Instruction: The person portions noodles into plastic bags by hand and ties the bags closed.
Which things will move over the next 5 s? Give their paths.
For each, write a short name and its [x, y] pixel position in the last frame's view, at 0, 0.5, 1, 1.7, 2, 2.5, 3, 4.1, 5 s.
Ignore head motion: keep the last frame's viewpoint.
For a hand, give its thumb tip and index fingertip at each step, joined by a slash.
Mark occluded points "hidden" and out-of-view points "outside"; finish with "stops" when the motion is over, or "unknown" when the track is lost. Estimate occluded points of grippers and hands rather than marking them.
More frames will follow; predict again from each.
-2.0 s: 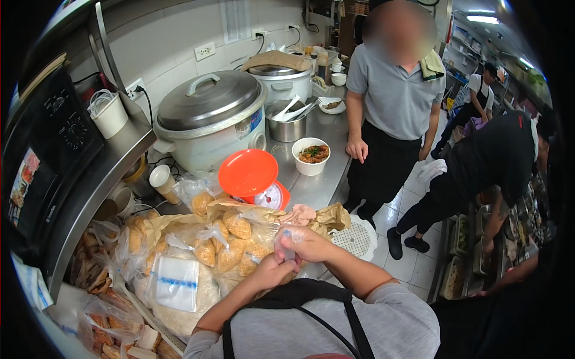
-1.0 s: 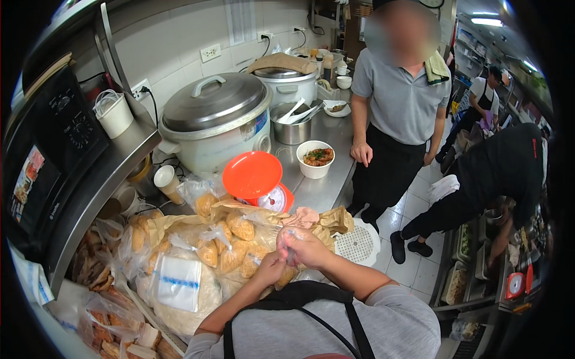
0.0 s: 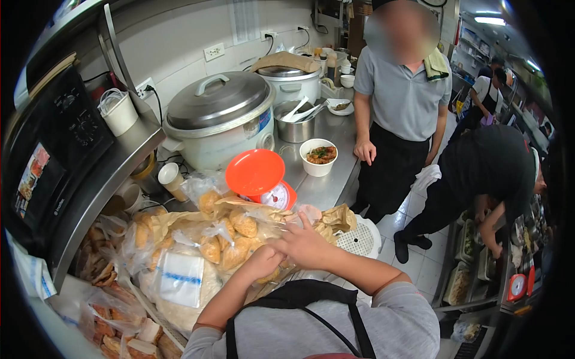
small clear plastic bag of noodles: [275, 270] [261, 265] [265, 269] [271, 272] [270, 266] [294, 227] [272, 254] [275, 266] [292, 272]
left hand: [284, 249]/[285, 255] [272, 251]/[272, 254] [271, 252]/[270, 251] [277, 255]/[277, 254] [275, 252]/[275, 250] [278, 224]/[278, 221] [274, 237]/[272, 234] [276, 248]/[271, 246] [289, 256]/[281, 255]
right hand: [287, 249]/[281, 243] [301, 245]/[306, 242] [306, 240]/[311, 238] [284, 251]/[286, 246] [289, 248]/[296, 244] [280, 237]/[276, 236] [278, 231]/[273, 239] [282, 254]/[282, 249] [300, 231]/[297, 232]

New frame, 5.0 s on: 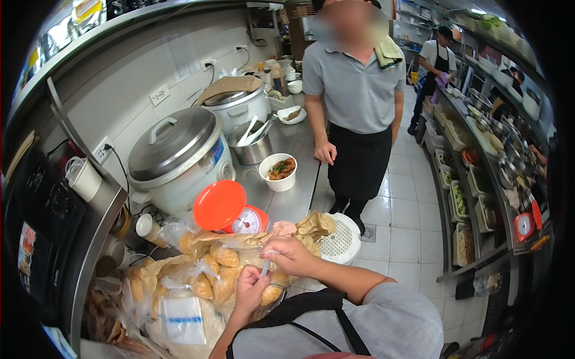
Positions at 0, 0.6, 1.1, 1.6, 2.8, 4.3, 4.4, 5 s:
small clear plastic bag of noodles: [270, 293] [237, 287] [202, 288] stops
small clear plastic bag of noodles: hidden hidden hidden hidden [223, 262] [241, 273] [255, 272] [285, 301]
left hand: [267, 277]/[259, 278] [223, 272]/[221, 264] [191, 276]/[188, 273] [172, 244]/[169, 240] [194, 235]/[195, 235] [234, 280]/[236, 252] [255, 283]/[255, 257] [284, 286]/[284, 290]
right hand: [265, 254]/[265, 255] [231, 252]/[210, 238] [276, 249]/[276, 247] [277, 249]/[277, 247] [240, 254]/[231, 224] [213, 258]/[209, 251] [209, 261]/[209, 256] [260, 286]/[259, 287]

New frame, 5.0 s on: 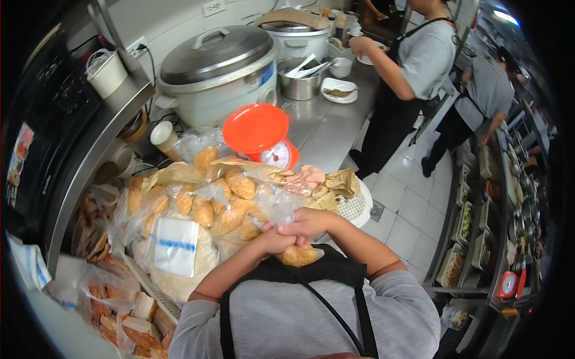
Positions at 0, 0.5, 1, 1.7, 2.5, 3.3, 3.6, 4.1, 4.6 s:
small clear plastic bag of noodles: [299, 254] [313, 254] [307, 257] [291, 229] [283, 167] [234, 232] [207, 259] [208, 272] [228, 238]
left hand: [301, 237]/[300, 242] [308, 245]/[309, 243] [311, 246]/[315, 242] [291, 208]/[292, 218] [276, 177]/[277, 172] [228, 221]/[223, 217] [199, 244]/[195, 246] [199, 261]/[191, 265] [221, 235]/[216, 243]
right hand: [282, 231]/[277, 231] [298, 209]/[297, 221] [302, 211]/[294, 221] [341, 160]/[333, 165] [279, 194]/[282, 194] [233, 223]/[233, 215] [205, 252]/[197, 249] [193, 250]/[194, 250] [176, 149]/[174, 145]

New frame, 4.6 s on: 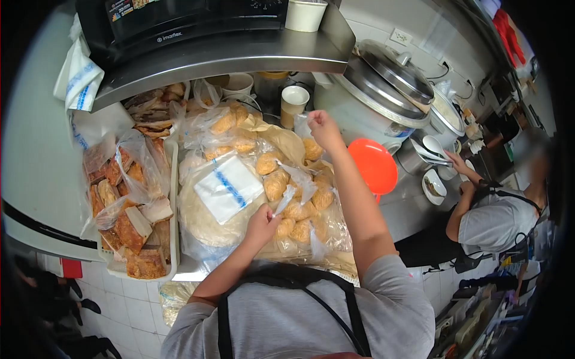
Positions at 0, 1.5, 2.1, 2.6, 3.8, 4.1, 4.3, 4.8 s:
small clear plastic bag of noodles: [283, 225] [270, 232] stops
small clear plastic bag of noodles: [311, 147] [258, 210] [288, 257] [290, 241] [279, 249] [281, 192] [282, 209] [289, 221]
left hand: [280, 219]/[271, 220] [252, 215]/[247, 213] [284, 284]/[295, 274] [291, 277]/[292, 278] [289, 235]/[293, 235] [274, 188]/[274, 186] [275, 197]/[276, 194] [272, 216]/[268, 213]
right hand: [308, 125]/[309, 120] [275, 223]/[275, 207] [291, 239]/[294, 230] [294, 241]/[284, 231] [305, 206]/[301, 207] [273, 199]/[275, 200] [282, 193]/[277, 195] [276, 214]/[277, 207]

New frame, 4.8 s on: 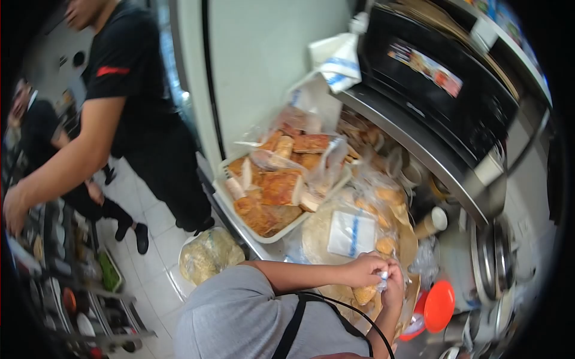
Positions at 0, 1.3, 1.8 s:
small clear plastic bag of noodles: [366, 293] [361, 306] [359, 272]
left hand: [380, 277]/[380, 273] [371, 295]/[371, 291] [366, 258]/[366, 250]
right hand: [380, 278]/[385, 274] [396, 293]/[394, 292] [428, 227]/[426, 225]

